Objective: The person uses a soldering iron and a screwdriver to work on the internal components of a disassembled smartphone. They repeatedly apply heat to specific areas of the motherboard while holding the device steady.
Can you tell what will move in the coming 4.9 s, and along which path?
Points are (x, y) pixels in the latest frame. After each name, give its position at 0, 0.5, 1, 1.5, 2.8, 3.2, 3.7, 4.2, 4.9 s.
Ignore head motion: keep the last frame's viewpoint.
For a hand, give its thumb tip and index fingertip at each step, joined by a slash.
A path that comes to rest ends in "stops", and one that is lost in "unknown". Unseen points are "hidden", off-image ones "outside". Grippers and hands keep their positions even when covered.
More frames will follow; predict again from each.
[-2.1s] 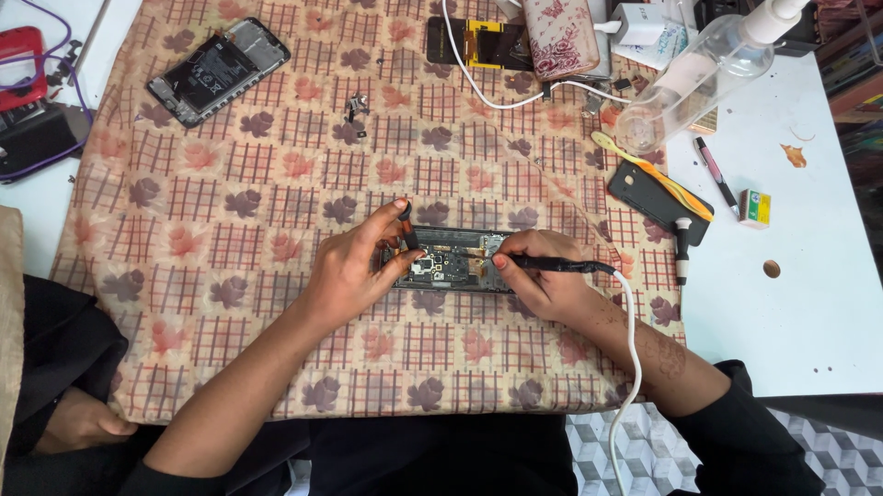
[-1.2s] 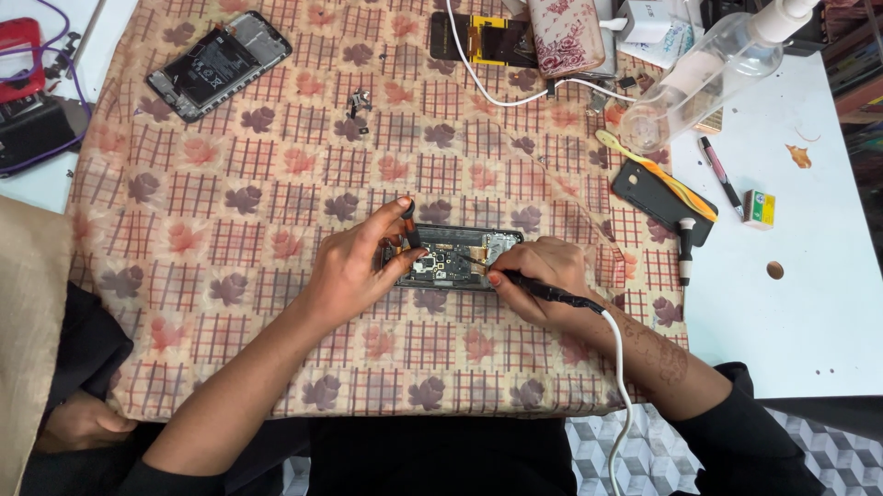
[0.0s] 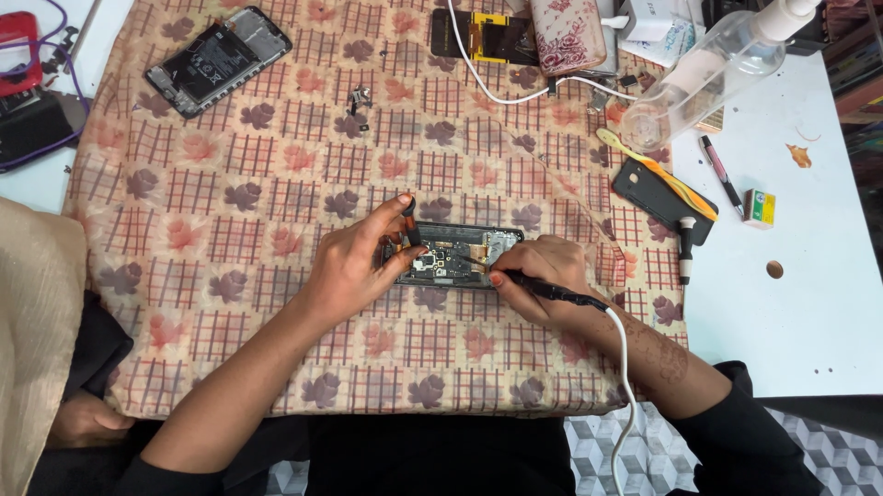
black soldering iron with white cord: (539, 287) (543, 286) (547, 279) (554, 272) (567, 249) (567, 245) (568, 242) (563, 247) (562, 249)
right hand: (491, 275)/(503, 270) (494, 273)/(505, 269) (499, 265)/(511, 263) (504, 263)/(515, 259) (519, 242)/(526, 246) (518, 242)/(526, 246) (518, 240)/(525, 242) (514, 243)/(520, 247) (513, 245)/(520, 248)

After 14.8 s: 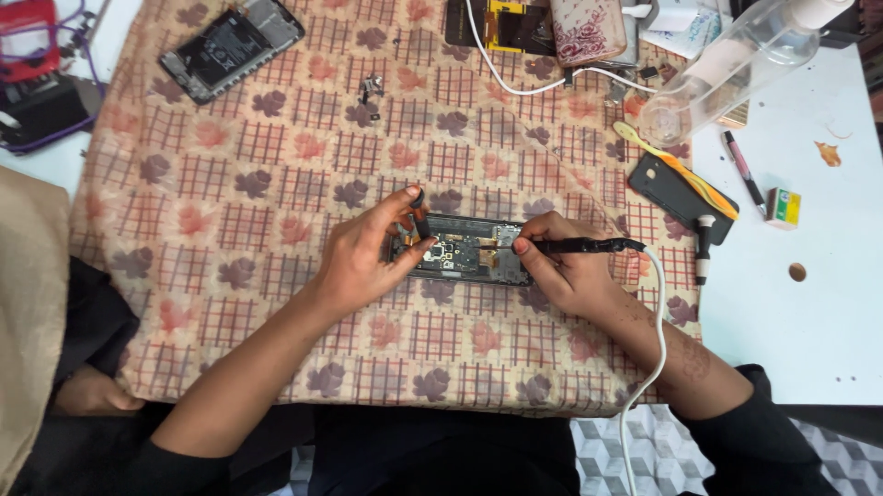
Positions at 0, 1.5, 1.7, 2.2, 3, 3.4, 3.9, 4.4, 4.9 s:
black soldering iron with white cord: (571, 245) (580, 206) (585, 206) (580, 208) (580, 214) (580, 213) (580, 214) (579, 217) (594, 204)
black and orange screwdriver: (421, 220) (416, 227) (409, 208) (411, 211) (397, 196) stops
left hand: (431, 242)/(409, 189) (428, 240)/(403, 203) (420, 227)/(390, 174) (422, 231)/(397, 178) (408, 218)/(374, 158) stops
right hand: (519, 240)/(526, 239) (539, 210)/(534, 219) (541, 210)/(536, 220) (539, 211)/(534, 222) (532, 215)/(533, 223) (532, 217)/(534, 223) (532, 217)/(533, 224) (530, 219)/(532, 226) (553, 204)/(555, 197)

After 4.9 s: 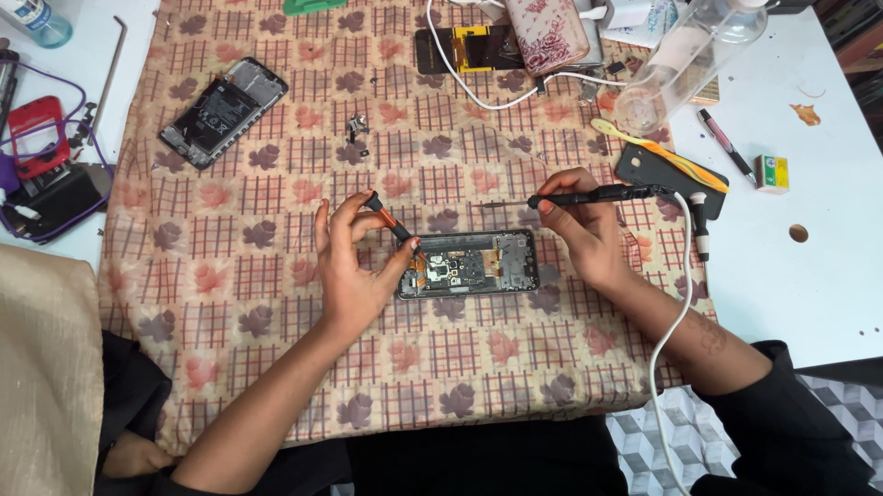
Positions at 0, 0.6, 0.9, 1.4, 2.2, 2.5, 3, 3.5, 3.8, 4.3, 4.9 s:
black soldering iron with white cord: (585, 197) (581, 219) (571, 228) (571, 230) stops
right hand: (545, 204)/(546, 197) (538, 238)/(536, 233) (530, 247)/(529, 240) stops

